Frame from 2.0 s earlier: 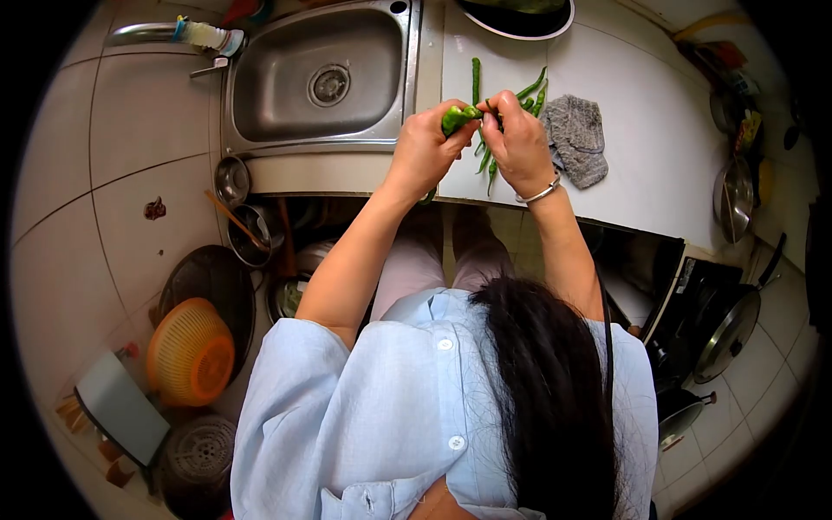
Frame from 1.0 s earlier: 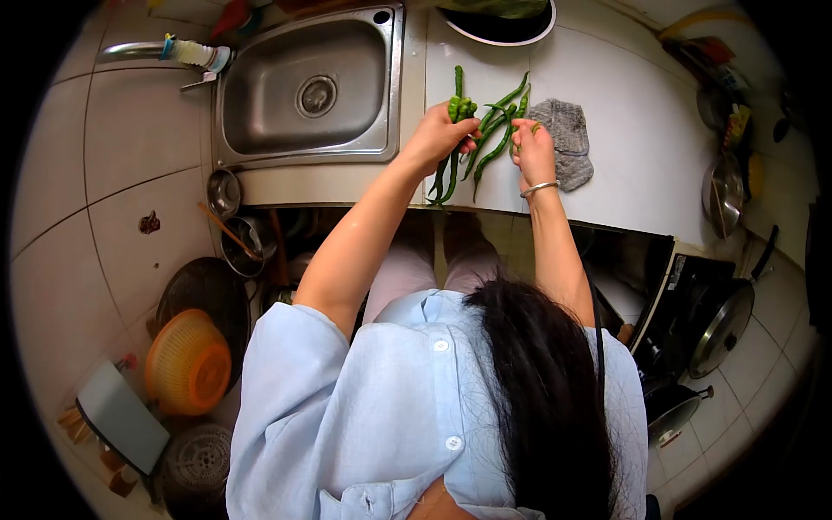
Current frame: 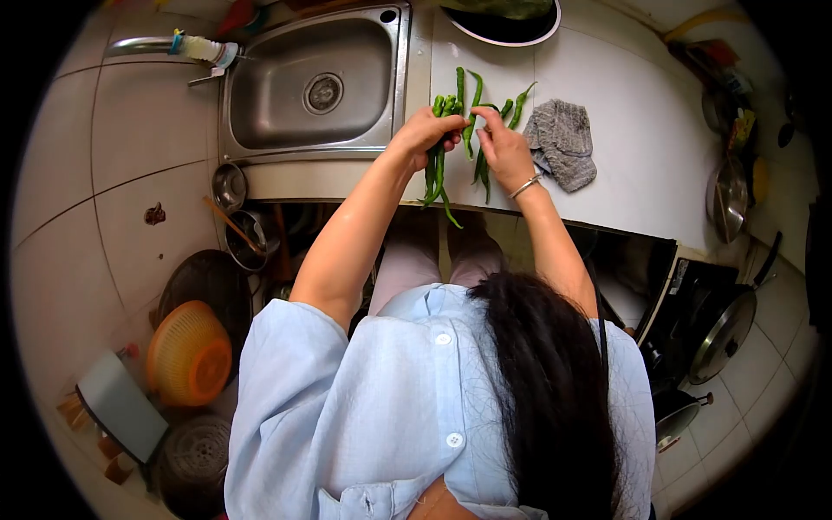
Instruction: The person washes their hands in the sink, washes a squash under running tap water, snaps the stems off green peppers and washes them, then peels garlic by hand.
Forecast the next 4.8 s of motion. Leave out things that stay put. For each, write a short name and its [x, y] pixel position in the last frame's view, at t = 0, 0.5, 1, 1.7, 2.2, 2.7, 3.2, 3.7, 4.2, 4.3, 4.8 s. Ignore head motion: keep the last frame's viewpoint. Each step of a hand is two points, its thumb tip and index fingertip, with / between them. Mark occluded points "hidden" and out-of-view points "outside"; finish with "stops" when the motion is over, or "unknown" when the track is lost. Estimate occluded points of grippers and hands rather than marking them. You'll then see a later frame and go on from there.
bunch of green peppers: [439, 140] [413, 102] [427, 113] [429, 119] [423, 105] [424, 111] [424, 134] [435, 115] [434, 115] [435, 116] [462, 141]
straight green pepper: [460, 90] [460, 90] [460, 90] [460, 90] [460, 90] [460, 90] [460, 90] [450, 109] [442, 111] hidden hidden
handful of pepper stems: hidden hidden hidden [482, 84] [482, 89] [473, 103] [475, 116] [475, 101] [499, 99] [519, 107] [519, 139]
left hand: [467, 122]/[463, 125] [450, 83]/[441, 72] [461, 108]/[459, 117] [450, 121]/[443, 118] [449, 101]/[448, 107] [447, 110]/[440, 112] [448, 112]/[442, 113] [452, 88]/[447, 87] [458, 95]/[457, 94] [455, 95]/[456, 94] [484, 125]/[481, 121]
right hand: [483, 132]/[481, 113] [449, 92]/[454, 77] [475, 73]/[472, 83] [459, 83]/[460, 98] [473, 74]/[471, 88] [448, 96]/[455, 103] [466, 109]/[460, 118] [462, 99]/[455, 95] [487, 89]/[478, 90] [511, 96]/[502, 98] [506, 137]/[503, 129]

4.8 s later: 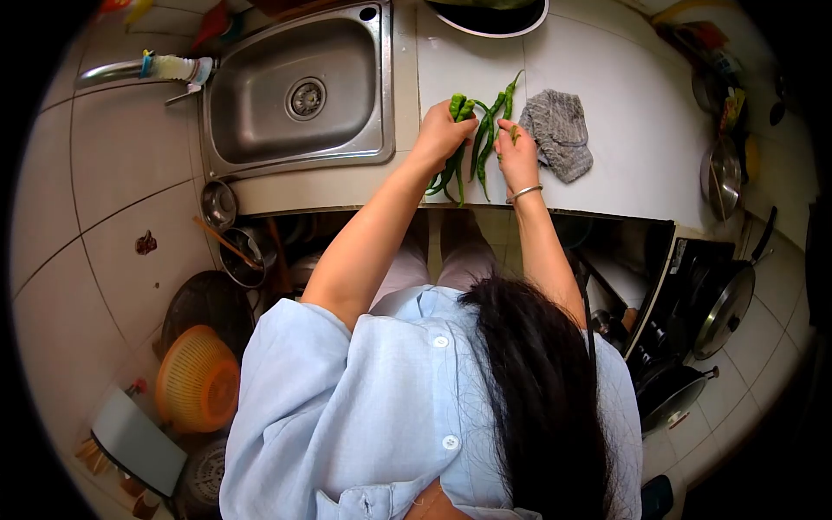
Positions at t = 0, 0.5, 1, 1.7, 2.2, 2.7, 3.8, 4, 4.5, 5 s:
bunch of green peppers: [456, 140] [463, 142] [446, 140] [437, 149] [433, 156] [394, 147] [411, 115] [417, 115] [434, 129] [501, 101]
curved green pepper: hidden hidden [496, 100] [496, 100] [496, 100] [470, 92] hidden hidden hidden hidden
slender green pepper: hidden hidden [475, 157] [476, 148] [475, 147] [427, 120] hidden hidden hidden hidden
handful of pepper stems: [514, 133] [494, 128] [488, 118] hidden hidden hidden [452, 97] [462, 94] [537, 102] [539, 93]
left hand: [479, 122]/[475, 118] [478, 121]/[472, 111] [470, 130]/[464, 122] [452, 126]/[451, 123] [458, 134]/[454, 133] [405, 124]/[407, 114] [435, 113]/[424, 108] [439, 116]/[430, 106] [457, 111]/[451, 108] [514, 82]/[508, 76]
right hand: [500, 132]/[496, 124] [481, 127]/[484, 125] [475, 115]/[475, 109] [484, 146]/[488, 130] [489, 149]/[492, 130] [440, 121]/[446, 111] [438, 89]/[439, 99] [449, 88]/[449, 95] [526, 99]/[519, 99] [525, 88]/[531, 91]

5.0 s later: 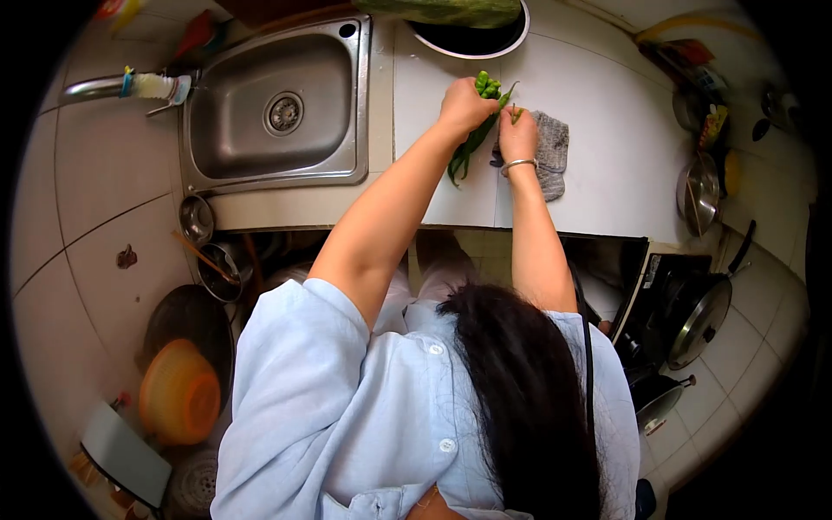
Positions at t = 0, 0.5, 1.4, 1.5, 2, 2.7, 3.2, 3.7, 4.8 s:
bunch of green peppers: [477, 123] [459, 125] [398, 154] [385, 160] [394, 224] [550, 298] [555, 292] [572, 299] [233, 134]
long-stemmed green pepper: [497, 112] [475, 105] hidden hidden hidden hidden hidden hidden hidden
handful of pepper stems: [516, 114] [498, 109] [452, 150] [442, 153] [465, 204] [563, 298] hidden hidden hidden
left hand: [492, 105]/[486, 98] [478, 106]/[471, 99] [416, 167]/[408, 157] [407, 174]/[403, 161] [417, 201]/[420, 187] [569, 289]/[569, 288] [571, 285]/[570, 285] [589, 291]/[589, 290] [228, 118]/[234, 110]
right hand: [503, 110]/[508, 112] [484, 102]/[487, 107] [431, 140]/[435, 153] [423, 144]/[427, 157] [469, 173]/[458, 188] [578, 301]/[575, 287] [577, 296]/[568, 281] [596, 280]/[592, 266] [191, 110]/[188, 102]

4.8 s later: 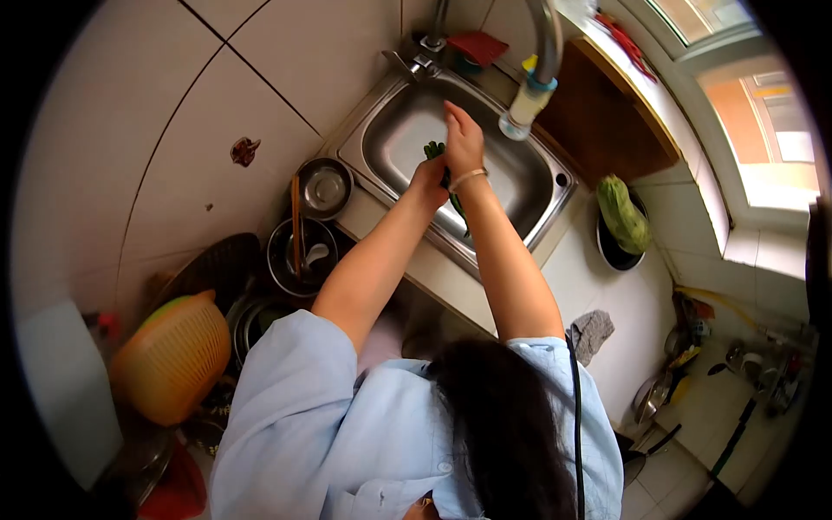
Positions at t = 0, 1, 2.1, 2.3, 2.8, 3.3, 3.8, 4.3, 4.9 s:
bunch of green peppers: [441, 166] [392, 90] [381, 82] [403, 107] [478, 156] [472, 151] [475, 184] [475, 197] [473, 183]
left hand: [453, 153]/[459, 150] [397, 69]/[386, 68] [398, 62]/[390, 70] [424, 96]/[418, 102] [494, 147]/[495, 155] [478, 147]/[492, 158] [488, 171]/[485, 167] [491, 182]/[489, 172] [471, 157]/[478, 158]
right hand: [449, 116]/[446, 103] [418, 61]/[407, 50] [411, 86]/[403, 66] [423, 109]/[425, 92] [492, 165]/[496, 151] [478, 169]/[476, 163] [498, 153]/[497, 141] [474, 160]/[469, 157] [473, 176]/[472, 179]

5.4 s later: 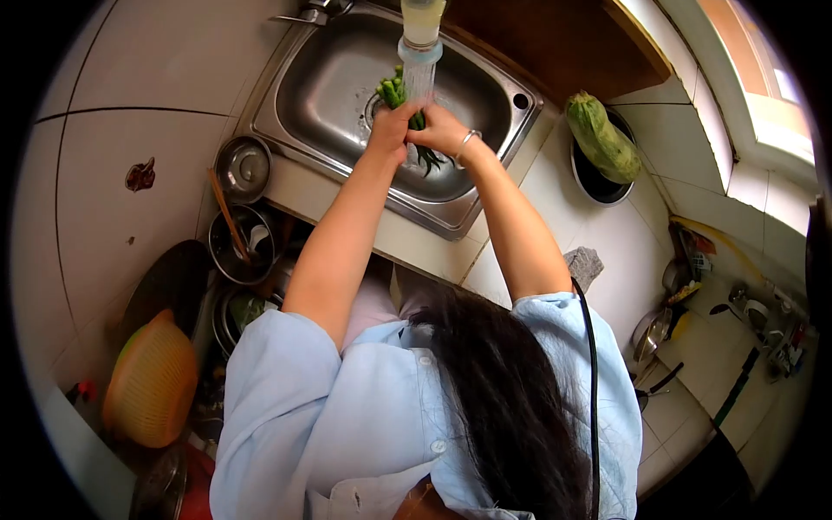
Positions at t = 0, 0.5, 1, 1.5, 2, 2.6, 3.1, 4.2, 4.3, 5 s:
bunch of green peppers: [411, 120] [416, 126] [387, 98] [421, 113] [420, 108] [417, 100] [291, 85] [265, 38] [279, 44] [348, 102]
left hand: [423, 101]/[424, 90] [420, 98]/[431, 102] [383, 65]/[386, 64] [424, 84]/[421, 74] [441, 101]/[432, 91] [435, 98]/[425, 86] [300, 67]/[288, 55] [279, 20]/[275, 15] [295, 32]/[290, 24] [362, 110]/[355, 99]
right hand: [406, 133]/[410, 111] [408, 123]/[405, 128] [403, 122]/[405, 127] [473, 129]/[447, 113] [448, 129]/[430, 119] [445, 119]/[432, 110] [356, 81]/[350, 74] [310, 20]/[296, 16] [306, 35]/[305, 24] [412, 127]/[414, 115]

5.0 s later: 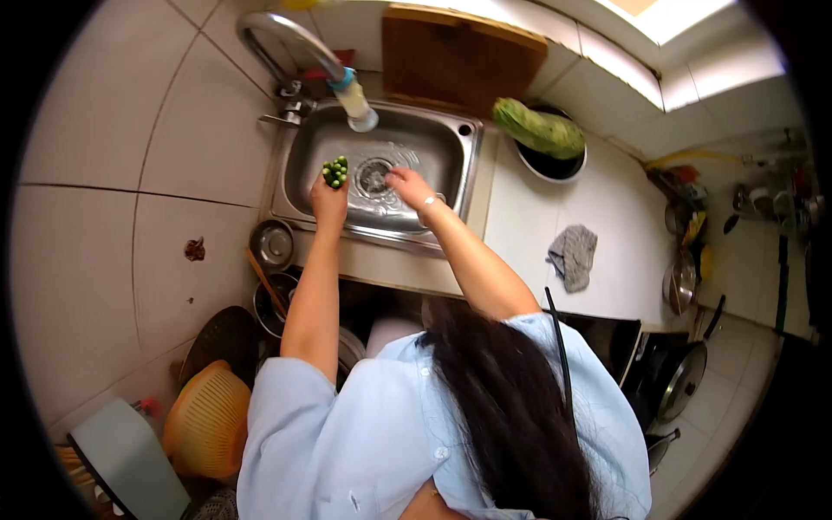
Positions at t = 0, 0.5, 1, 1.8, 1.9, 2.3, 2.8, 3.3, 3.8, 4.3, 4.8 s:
bunch of green peppers: [335, 174] [475, 172] [537, 165] [547, 161] [549, 162] [543, 162] [536, 161] [545, 163] [558, 165] [551, 168] [551, 168]
left hand: [346, 177]/[340, 171] [501, 175]/[503, 168] [564, 168]/[567, 159] [555, 177]/[559, 176] [558, 176]/[560, 176] [552, 167]/[554, 167] [551, 182]/[555, 179] [551, 178]/[552, 177] [567, 191]/[580, 165] [574, 241]/[591, 206] [503, 250]/[522, 226]
right hand: [385, 178]/[386, 170] [505, 178]/[496, 172] [573, 187]/[564, 177] [572, 173]/[564, 169] [575, 176]/[571, 169] [576, 176]/[579, 166] [574, 177]/[573, 166] [570, 180]/[564, 169] [573, 177]/[583, 163] [595, 216]/[601, 202] [521, 251]/[540, 226]

